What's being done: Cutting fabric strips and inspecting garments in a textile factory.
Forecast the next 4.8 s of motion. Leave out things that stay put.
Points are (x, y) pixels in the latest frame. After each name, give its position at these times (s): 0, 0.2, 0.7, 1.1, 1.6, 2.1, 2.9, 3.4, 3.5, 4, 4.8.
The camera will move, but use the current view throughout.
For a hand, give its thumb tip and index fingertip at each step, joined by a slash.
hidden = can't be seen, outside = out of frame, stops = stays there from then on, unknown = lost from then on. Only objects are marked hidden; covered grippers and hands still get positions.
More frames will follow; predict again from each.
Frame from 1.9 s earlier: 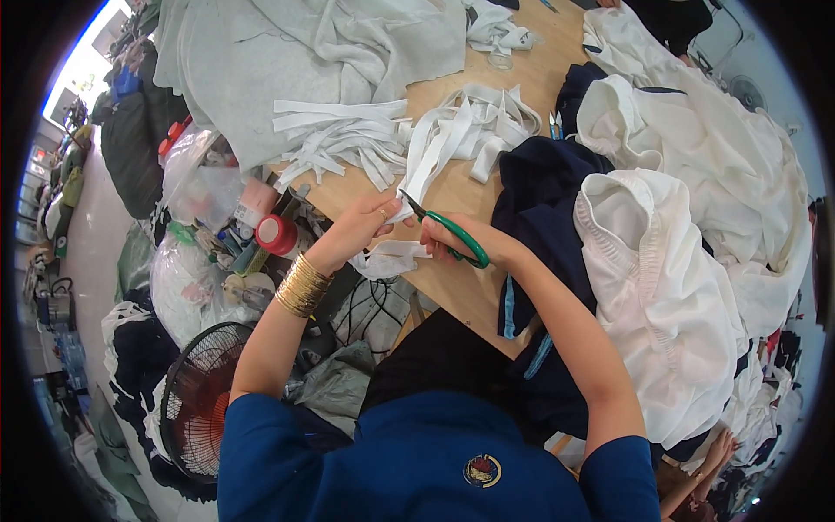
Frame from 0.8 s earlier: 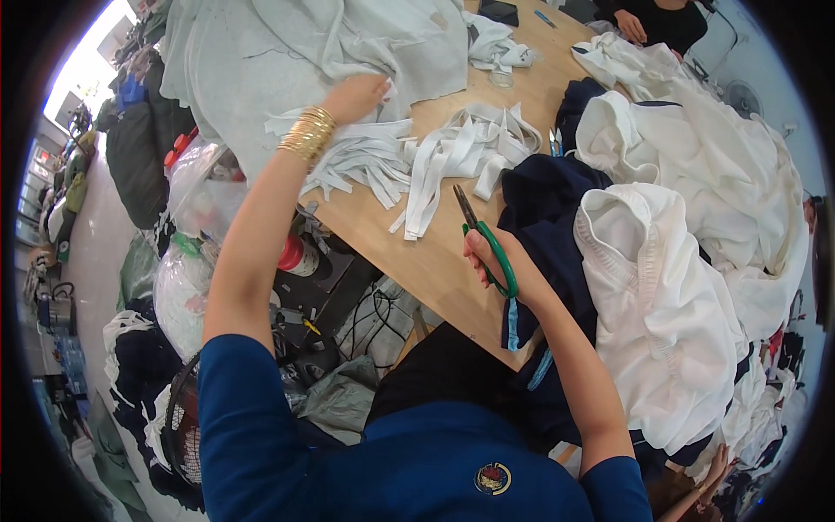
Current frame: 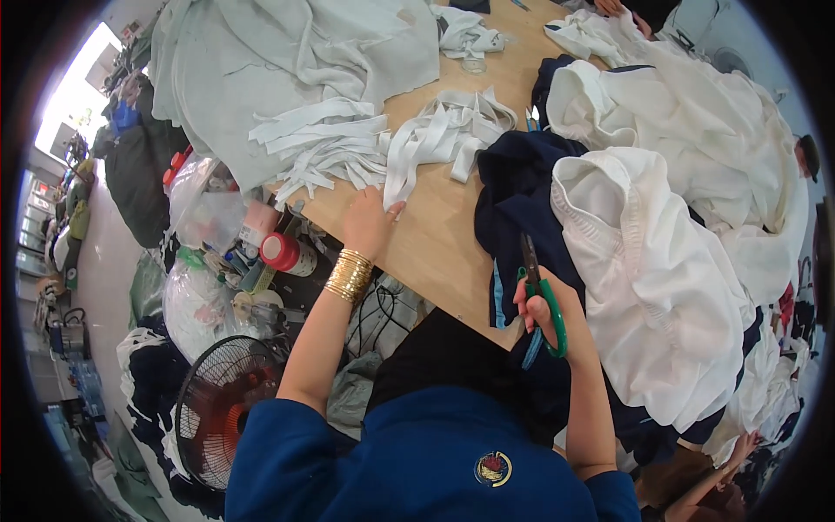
green-handled scissors: (540, 291) (554, 310) (576, 328) (559, 325) (473, 330) (471, 353) (481, 351) (483, 347) (484, 348) (479, 361) (464, 315)
bunch of long white fabric strips: (437, 134) (442, 131) (478, 69) (477, 173) (446, 222) (451, 230) (453, 227) (454, 224) (453, 224) (453, 222) (456, 207)
left hand: (400, 205)/(379, 199) (402, 200)/(390, 195) outside (434, 269)/(428, 273) (434, 341)/(446, 341) (442, 345)/(457, 341) (452, 344)/(462, 336) (448, 337)/(456, 328) (443, 333)/(456, 328) (448, 340)/(456, 343) (460, 258)/(471, 267)
right hand: (527, 295)/(525, 301) (536, 319)/(539, 318) (558, 332)/(559, 333) (527, 331)/(536, 332) (446, 334)/(464, 331) (451, 354)/(469, 347) (461, 353)/(478, 345) (463, 350)/(482, 340) (465, 351)/(483, 341) (457, 354)/(477, 343) (438, 324)/(455, 313)

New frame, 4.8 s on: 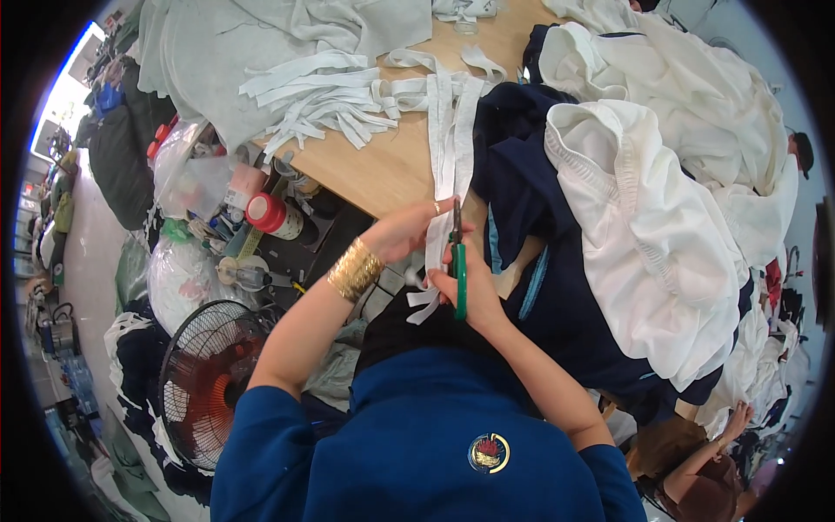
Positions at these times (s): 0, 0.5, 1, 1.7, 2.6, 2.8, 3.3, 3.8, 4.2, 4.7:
green-handled scissors: (458, 261) (476, 240) (467, 154) (436, 199) (425, 161) (434, 165) (429, 174) (426, 181) (435, 195) (473, 217)
bunch of long white fabric strips: (449, 150) (432, 128) (442, 116) (434, 98) (425, 97) (427, 95) (434, 91) (432, 90) (444, 95) (435, 109)
short white fabric strip lengths: hidden hidden hidden hidden hidden hidden hidden hidden (370, 173) (331, 179)
left hand: (452, 204)/(463, 214) (433, 189)/(436, 199) (420, 179)/(425, 198) (385, 139)/(391, 158) (393, 125)/(393, 139) (392, 131)/(397, 142) (389, 140)/(391, 155) (385, 140)/(390, 156) (394, 148)/(401, 157) (373, 131)/(364, 143)
right hand: (431, 272)/(449, 260) (441, 242)/(463, 237) (430, 160)/(453, 153) (421, 171)/(421, 210) (410, 132)/(412, 175) (420, 138)/(413, 180) (405, 155)/(406, 185) (399, 170)/(419, 200) (405, 173)/(401, 187) (454, 197)/(457, 227)

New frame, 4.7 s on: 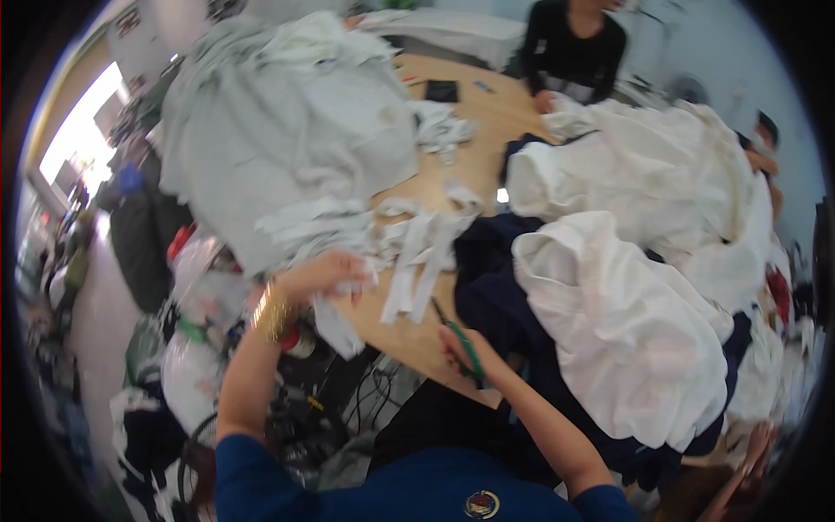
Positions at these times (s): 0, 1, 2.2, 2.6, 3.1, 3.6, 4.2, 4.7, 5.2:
green-handled scissors: (459, 343) (506, 398) (511, 413) (514, 416) (501, 414) (466, 346) (517, 193) (502, 254) (481, 218)
bunch of long white fabric strips: (420, 251) (420, 251) (422, 249) (415, 252) (414, 254) (431, 278) (450, 179) (435, 265) (434, 234)
short white fabric strip lengths: (335, 320) (306, 208) (306, 208) (306, 208) (306, 208) (306, 208) hidden hidden hidden
left hand: (367, 279)/(361, 289) (475, 515)/outside (409, 306)/(398, 306) (389, 303)/(379, 305) (388, 311)/(376, 308) (427, 347)/(429, 346) (443, 106)/(450, 107) (430, 231)/(413, 261) (469, 166)/(471, 176)
right hand: (441, 328)/(446, 353) (499, 398)/(491, 404) (492, 417)/(498, 416) (495, 417)/(501, 420) (478, 418)/(488, 416) (436, 347)/(457, 345) (471, 203)/(495, 193) (466, 261)/(487, 252) (440, 232)/(464, 218)

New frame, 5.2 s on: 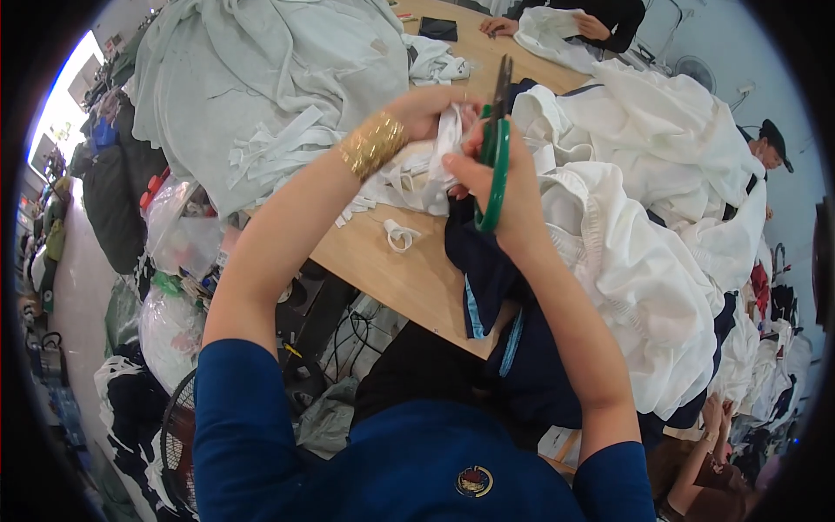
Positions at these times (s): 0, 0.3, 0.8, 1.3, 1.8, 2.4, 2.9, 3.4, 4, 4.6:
green-handled scissors: (494, 146) (546, 134) (554, 139) (541, 90) (551, 107) (453, 273) (450, 336) (459, 348) (476, 329) (461, 351)
bunch of long white fabric strips: (434, 163) (437, 110) (435, 150) (450, 142) (438, 82) (423, 187) (417, 217) (421, 217) (414, 219) (411, 211)
left hand: (475, 96)/(476, 107) (474, 29)/(472, 43) (394, 254)/(394, 242) (434, 104)/(433, 151) outside (449, 127)/(417, 129) (406, 281)/(429, 301) (413, 247)/(440, 251) (417, 231)/(430, 237) (421, 246)/(429, 249)
right hand: (448, 158)/(475, 145) (500, 122)/(524, 125) (516, 137)/(535, 136) (499, 92)/(520, 87) (498, 107)/(523, 103) (418, 274)/(440, 267) (421, 332)/(440, 324) (433, 343)/(451, 341) (442, 331)/(460, 324) (433, 354)/(450, 346)

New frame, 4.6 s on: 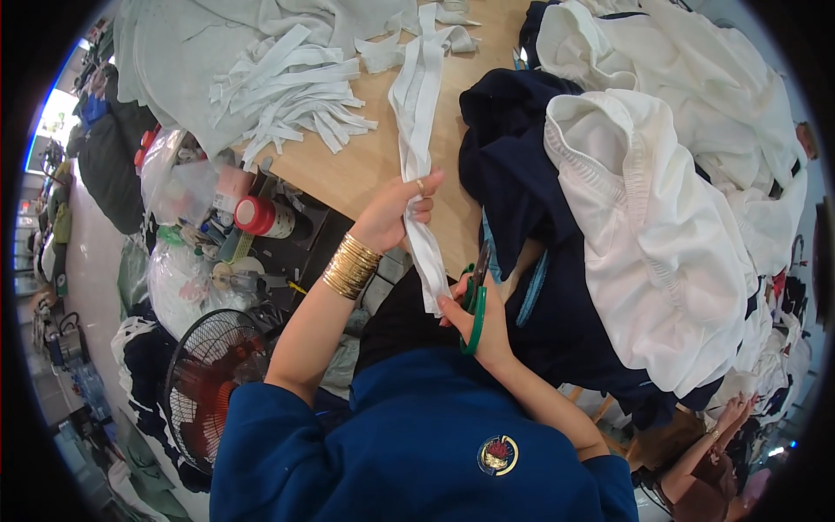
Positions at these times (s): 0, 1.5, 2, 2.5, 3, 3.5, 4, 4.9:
green-handled scissors: (474, 298) (453, 238) (423, 228) (435, 238) (441, 233) (452, 240) (449, 236) (493, 237)
bunch of long white fabric strips: (417, 130) (391, 98) (377, 95) (375, 99) (384, 91) (410, 88) (432, 91) (432, 91)
short white fabric strip lengths: hidden hidden hidden hidden hidden (378, 223) (377, 228) (248, 59)
left hand: (431, 172)/(441, 175) (374, 192)/(386, 201) (373, 197)/(384, 213) (380, 202)/(389, 221) (397, 198)/(403, 219) (408, 205)/(413, 218) (409, 200)/(412, 218) (383, 195)/(373, 198)
right hand: (441, 299)/(461, 290) (428, 222)/(447, 235) (395, 212)/(399, 245) (398, 227)/(425, 254) (410, 227)/(407, 229) (429, 228)/(425, 244) (431, 227)/(431, 248) (461, 234)/(482, 224)

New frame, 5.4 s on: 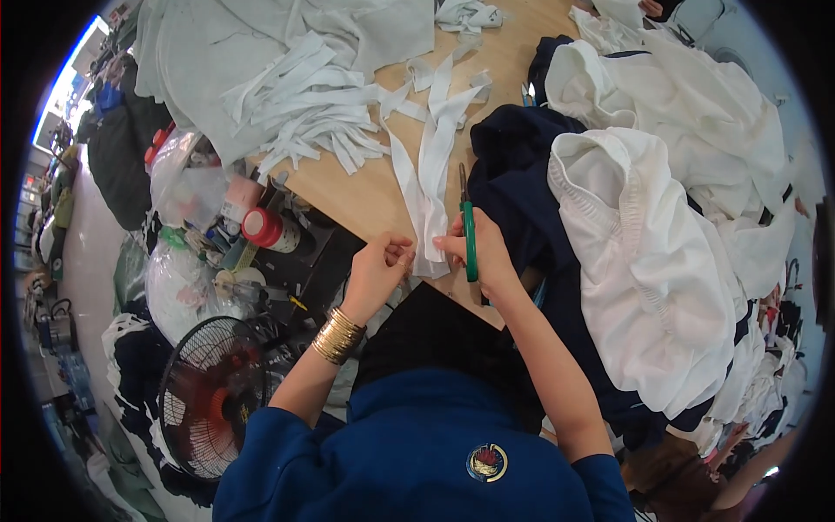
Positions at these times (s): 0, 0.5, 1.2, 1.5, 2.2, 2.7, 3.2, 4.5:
green-handled scissors: (467, 224) (449, 244) (467, 244) (504, 206) (739, 39) hidden (788, 206) (492, 520)
bunch of long white fabric strips: (431, 163) (431, 162) (434, 160) (452, 99) outside (697, 158) (664, 271) outside
left hand: (411, 256)/(407, 248) (423, 260)/(414, 252) (433, 255)/(441, 251) (444, 88)/(438, 91) unknown
right hand: (435, 240)/(455, 231) (446, 254)/(462, 240) (451, 254)/(466, 246) (477, 207)/(493, 201) outside/(719, 11) unknown

